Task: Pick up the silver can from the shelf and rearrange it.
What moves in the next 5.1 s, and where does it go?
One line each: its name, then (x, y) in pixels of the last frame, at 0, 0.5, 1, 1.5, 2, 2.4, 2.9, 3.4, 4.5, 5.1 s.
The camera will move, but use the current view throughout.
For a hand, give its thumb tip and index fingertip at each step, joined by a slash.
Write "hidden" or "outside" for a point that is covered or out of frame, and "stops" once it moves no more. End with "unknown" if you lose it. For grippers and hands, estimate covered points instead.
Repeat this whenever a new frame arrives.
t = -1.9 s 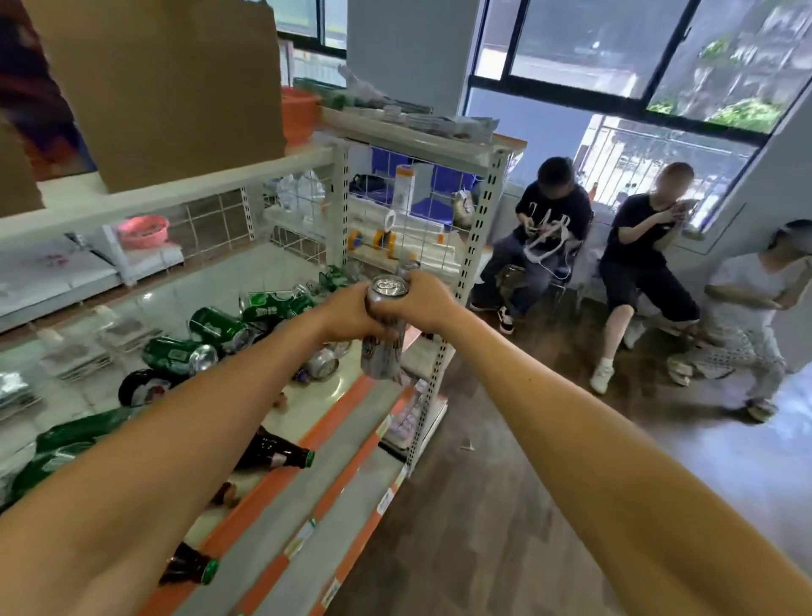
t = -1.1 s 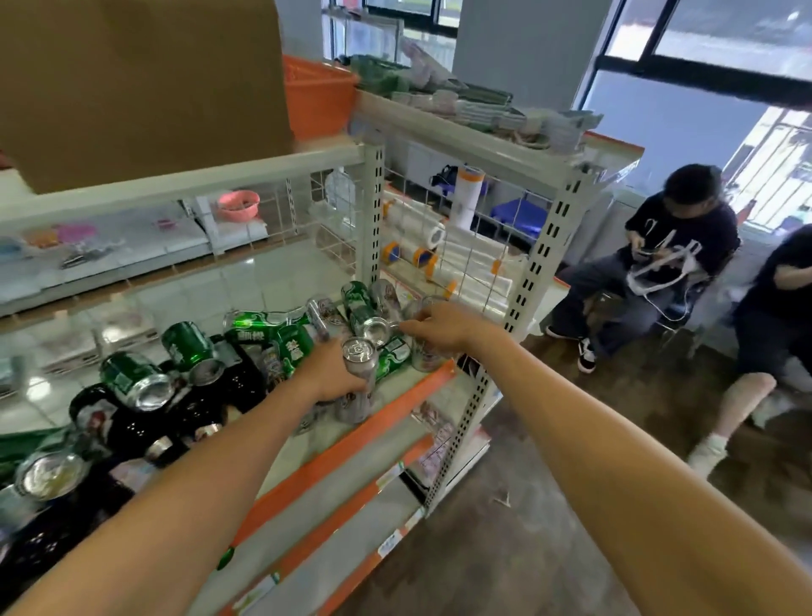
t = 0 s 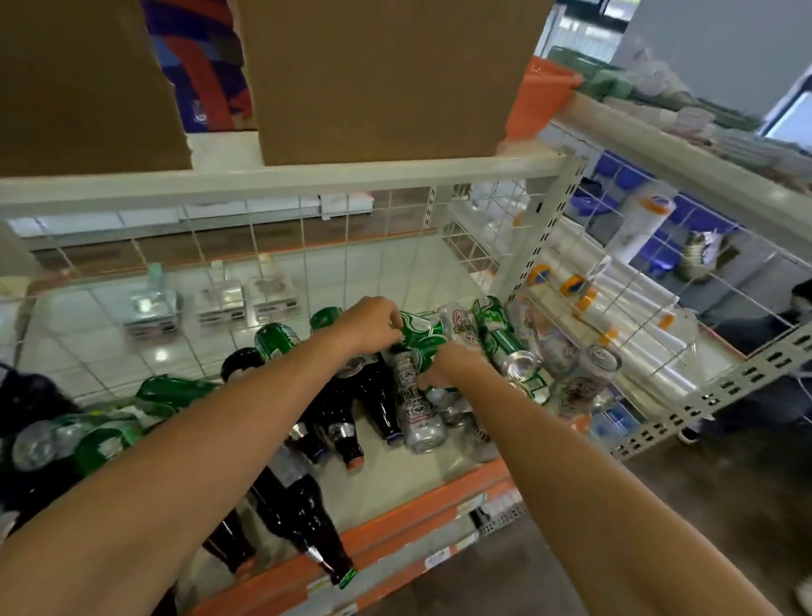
green can: (428, 354) (431, 336) (156, 388) outside hidden hidden hidden hidden outside outside
left hand: (400, 333)/(401, 327) (370, 357)/(371, 331) (54, 473)/(39, 415) unknown
right hand: (422, 385)/(446, 370) (421, 335)/(453, 294) (87, 402)/(167, 315) unknown

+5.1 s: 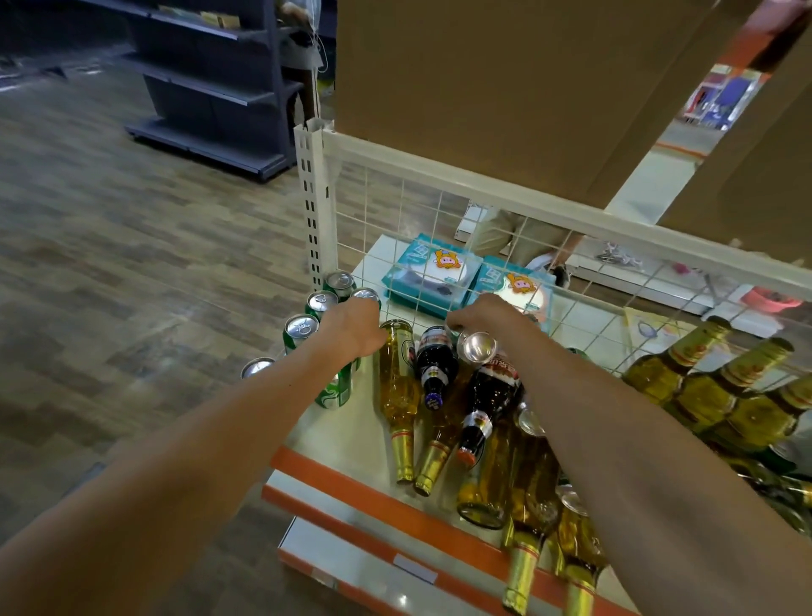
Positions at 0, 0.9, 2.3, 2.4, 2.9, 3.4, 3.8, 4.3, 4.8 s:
green can: (478, 345) (322, 380) (305, 402) stops
green can: (573, 378) (573, 378) (573, 388) (571, 387) (563, 347) (394, 341) (350, 403) (353, 414) (352, 404)
left hand: (384, 327)/(371, 328) (342, 353)/(321, 343) (494, 361)/(474, 362) (498, 363)/(479, 361) (497, 323)/(473, 326) (403, 345)/(391, 316) (356, 400)/(345, 358) (364, 406)/(350, 379) (442, 357)/(425, 349)
right hand: (451, 328)/(470, 326) (336, 380)/(335, 337) (562, 361)/(581, 370) (558, 361)/(577, 368) (552, 346)/(568, 340) (381, 366)/(397, 297) (371, 397)/(365, 345) (430, 369)/(429, 341) (523, 357)/(529, 346)

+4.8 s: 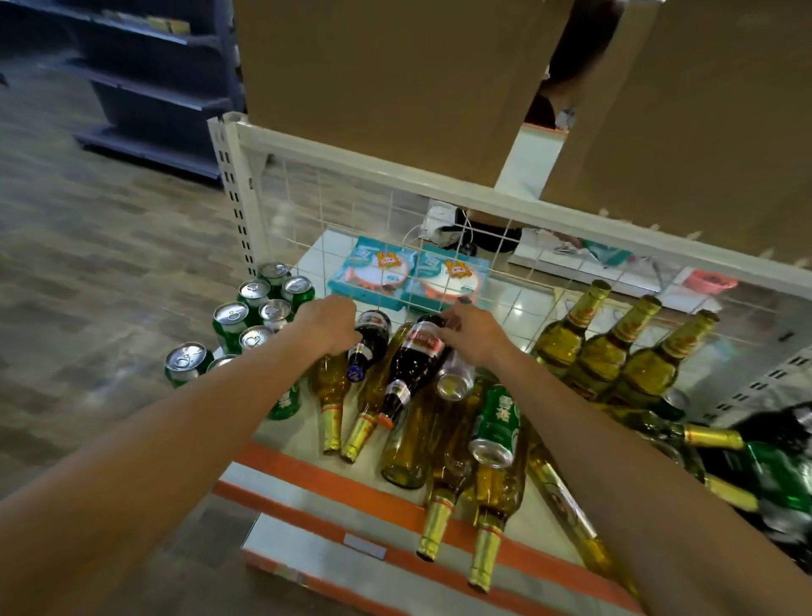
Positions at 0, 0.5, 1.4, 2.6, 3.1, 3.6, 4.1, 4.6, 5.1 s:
green can: (496, 425) (496, 425) (495, 372) (257, 248) (273, 240) stops
left hand: (360, 332)/(346, 326) (457, 341)/(446, 336) (437, 333)/(437, 305) (274, 259)/(244, 231) (286, 244)/(255, 216) (281, 243)/(238, 213) (422, 291)/(419, 281) (438, 321)/(442, 309) (390, 312)/(390, 299)
right hand: (434, 327)/(444, 318) (511, 355)/(518, 346) (474, 350)/(508, 354) (311, 301)/(334, 298) (331, 308)/(348, 308) (348, 310)/(364, 308) (455, 326)/(467, 330) (468, 339)/(477, 347) (437, 342)/(453, 351)

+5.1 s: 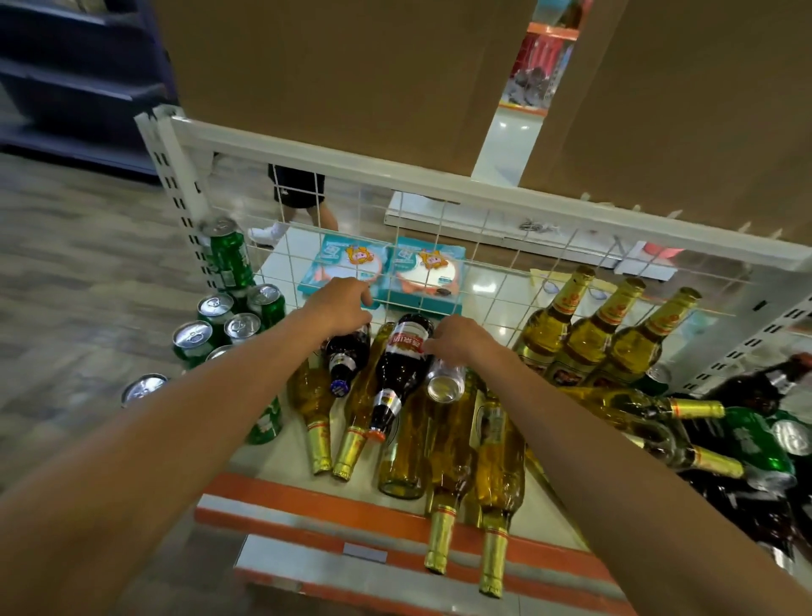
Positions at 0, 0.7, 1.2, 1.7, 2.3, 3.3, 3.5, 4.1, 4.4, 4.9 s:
green can: hidden (479, 360) (483, 356) (487, 352) (500, 342) (203, 277) (212, 277) (205, 276) stops
left hand: (371, 316)/(369, 303) (447, 327)/(445, 317) (421, 327)/(425, 323) (422, 326)/(423, 317) (471, 345)/(471, 318) (223, 289)/(185, 266) (226, 288)/(190, 267) (211, 240)/(158, 210) (321, 248)/(319, 229) (433, 354)/(434, 336)
right hand: (423, 344)/(440, 352) (488, 356)/(496, 340) (474, 356)/(479, 350) (481, 353)/(491, 337) (486, 340)/(514, 315) (220, 300)/(246, 290) (236, 312)/(261, 310) (288, 313)/(310, 301) (388, 302)/(402, 301) (446, 344)/(455, 360)

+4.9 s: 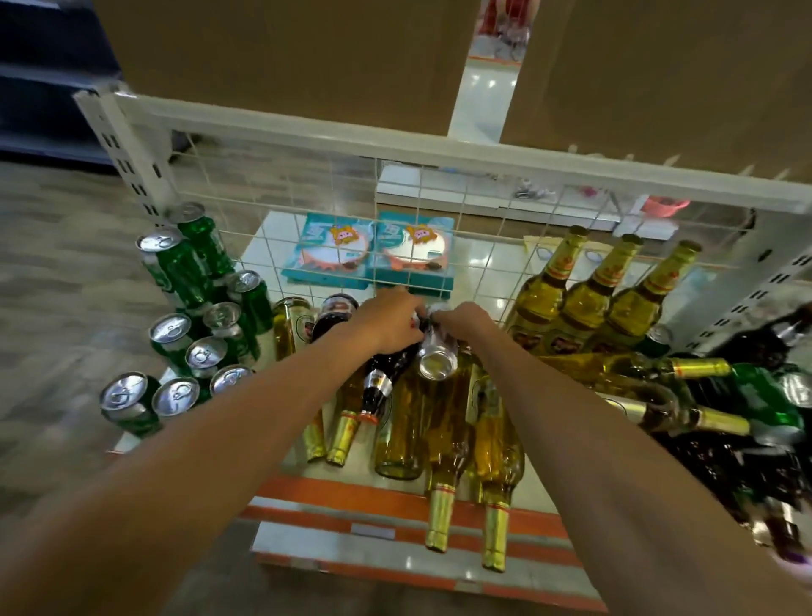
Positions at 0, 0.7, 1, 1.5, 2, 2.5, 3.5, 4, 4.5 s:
silver can: (438, 345) (453, 329) (493, 317) outside outside outside outside outside outside
left hand: (422, 331)/(423, 313) (422, 323)/(423, 304) (466, 342)/(468, 298) (799, 483)/(796, 410) outside outside outside outside outside
right hand: (436, 319)/(447, 336) (446, 289)/(472, 299) (491, 294)/(524, 299) outside outside outside outside outside outside

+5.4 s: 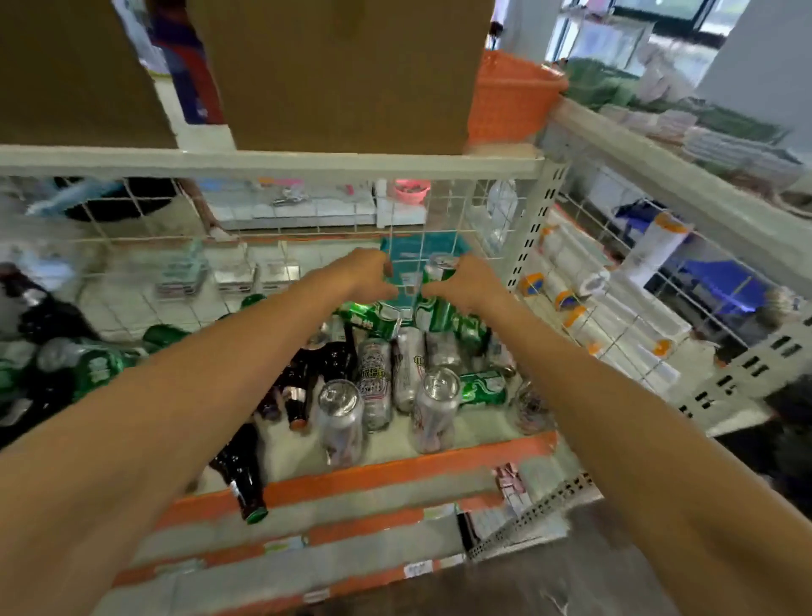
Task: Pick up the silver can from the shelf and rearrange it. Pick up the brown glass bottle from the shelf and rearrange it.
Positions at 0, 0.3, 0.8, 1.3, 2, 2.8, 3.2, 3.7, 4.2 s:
green can: (438, 292) (269, 269) outside hidden outside outside outside outside outside
left hand: (398, 290)/(390, 273) (229, 287)/(215, 267) outside unknown
right hand: (410, 290)/(442, 272) (252, 267)/(289, 255) outside unknown

